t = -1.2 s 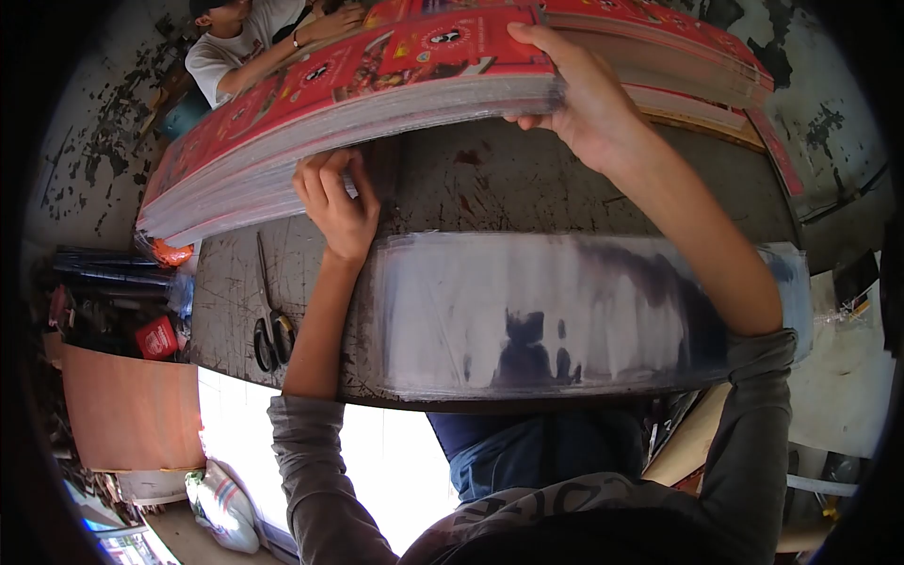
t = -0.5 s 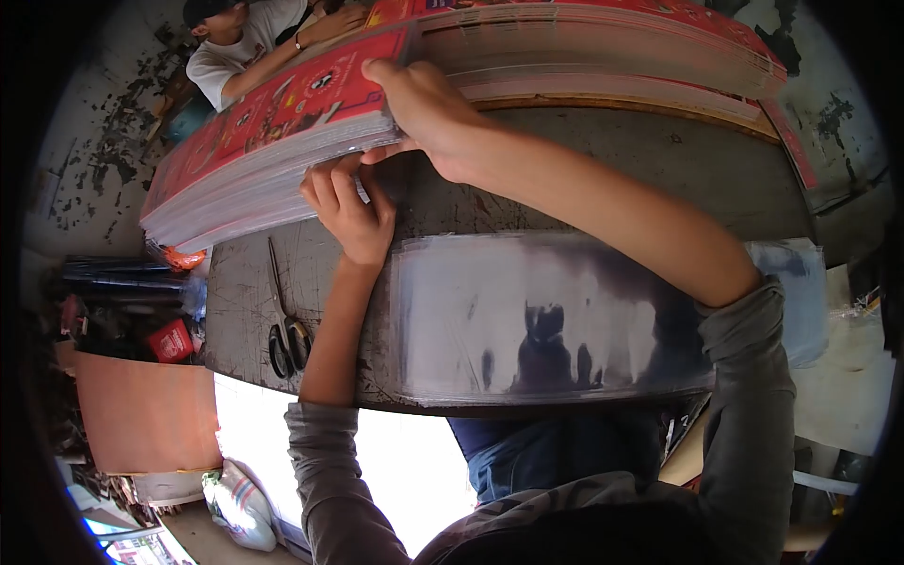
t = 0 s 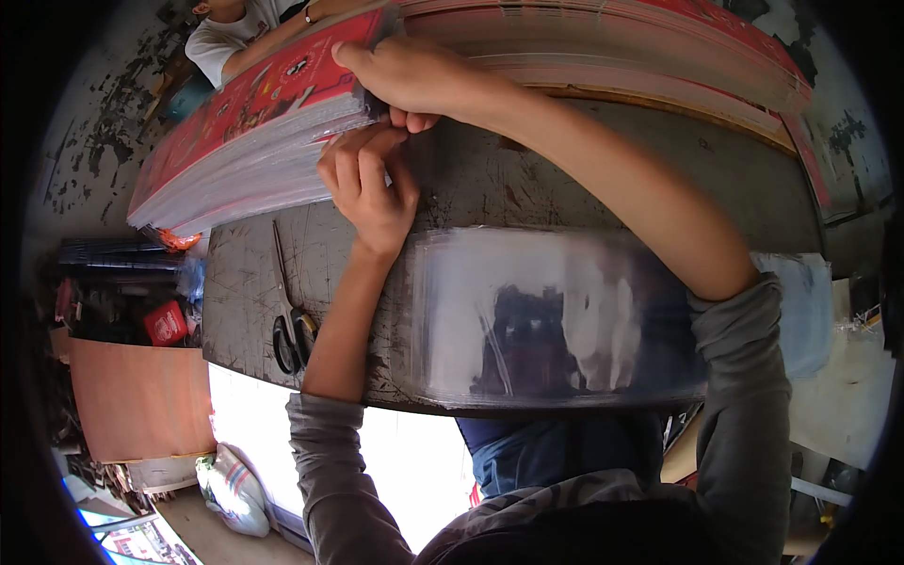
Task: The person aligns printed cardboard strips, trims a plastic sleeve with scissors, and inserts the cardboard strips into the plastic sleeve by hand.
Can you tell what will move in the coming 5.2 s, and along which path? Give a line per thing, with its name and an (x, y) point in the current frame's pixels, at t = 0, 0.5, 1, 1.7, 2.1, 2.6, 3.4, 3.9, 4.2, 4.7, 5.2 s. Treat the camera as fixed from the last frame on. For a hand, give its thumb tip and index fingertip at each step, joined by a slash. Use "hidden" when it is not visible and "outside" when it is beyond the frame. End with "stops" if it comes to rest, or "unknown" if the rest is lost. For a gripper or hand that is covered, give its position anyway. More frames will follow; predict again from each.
bundle of sleeved red cardboard strips: (247, 110) (267, 114) (300, 92) stops
red printed cardboard strip: outside outside outside outside outside outside (679, 16) (718, 45) (702, 55) (701, 66) (654, 92)
clear plastic sleeve: (593, 314) (593, 314) (593, 314) (593, 314) (593, 314) (593, 314) (593, 314) (643, 313) (665, 326) stops
left hand: (387, 145)/(395, 134) (386, 160)/(415, 151) (576, 311)/(576, 240) (551, 287)/(554, 237) (548, 285)/(554, 236) (550, 286)/(556, 237) (523, 283)/(525, 255) (507, 281)/(518, 266) (608, 373)/(611, 312) (558, 353)/(530, 313) (482, 303)/(489, 254)
right hand: (333, 53)/(379, 107) (524, 68)/(549, 135) (729, 50)/(733, 21) (714, 52)/(721, 26) (702, 45)/(722, 18) (700, 37)/outside (752, 57)/(765, 26) (789, 79)/(790, 55) (779, 76)/(784, 49) (782, 92)/(782, 54) (763, 110)/(757, 59)

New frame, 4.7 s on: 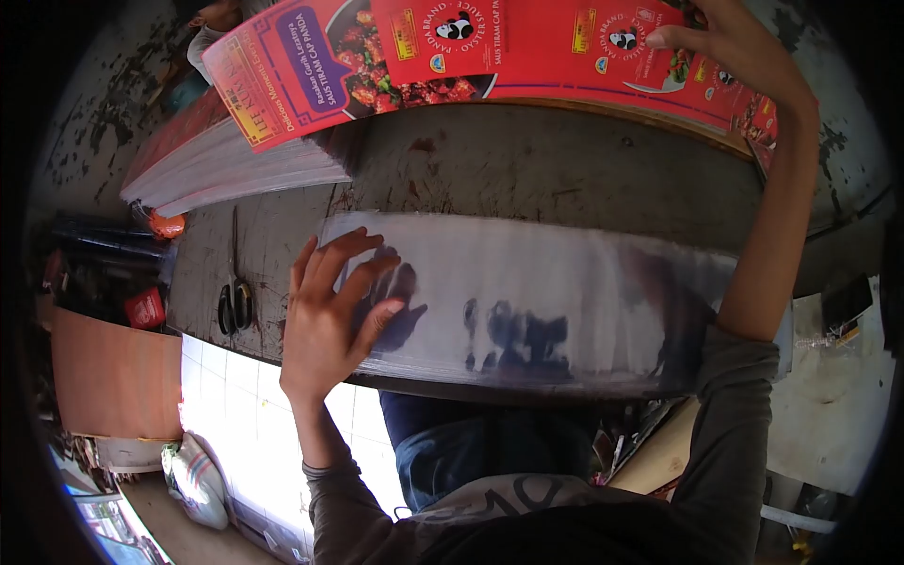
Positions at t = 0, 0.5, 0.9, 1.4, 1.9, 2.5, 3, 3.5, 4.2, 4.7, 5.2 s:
red printed cardboard strip: (540, 37) (473, 68) (430, 80) (388, 88) (308, 136) (472, 191) (574, 208) (572, 203) (571, 217) (568, 223) (564, 239)
clear plastic sleeve: (544, 305) (544, 305) (542, 303) (539, 300) (517, 304) (500, 317) (505, 313) (493, 311) (495, 311) (490, 313) (520, 300)
left hand: (416, 317)/(395, 278) (362, 271)/(366, 227) (357, 262)/(360, 227) (334, 248)/(341, 243) (319, 266)/(316, 269) (327, 251)/(325, 241) (331, 236)/(322, 228) (315, 236)/(302, 211) (317, 237)/(308, 217) (318, 239)/(312, 220) (330, 223)/(320, 198)
right hand: (654, 45)/(658, 8) (602, 56)/(613, 16) (569, 68)/(600, 31) (519, 71)/(553, 46) (431, 67)/(468, 45) (576, 175)/(602, 159) (651, 200)/(670, 187) (648, 202)/(667, 184) (654, 209)/(676, 188) (648, 212)/(671, 199) (639, 226)/(656, 203)

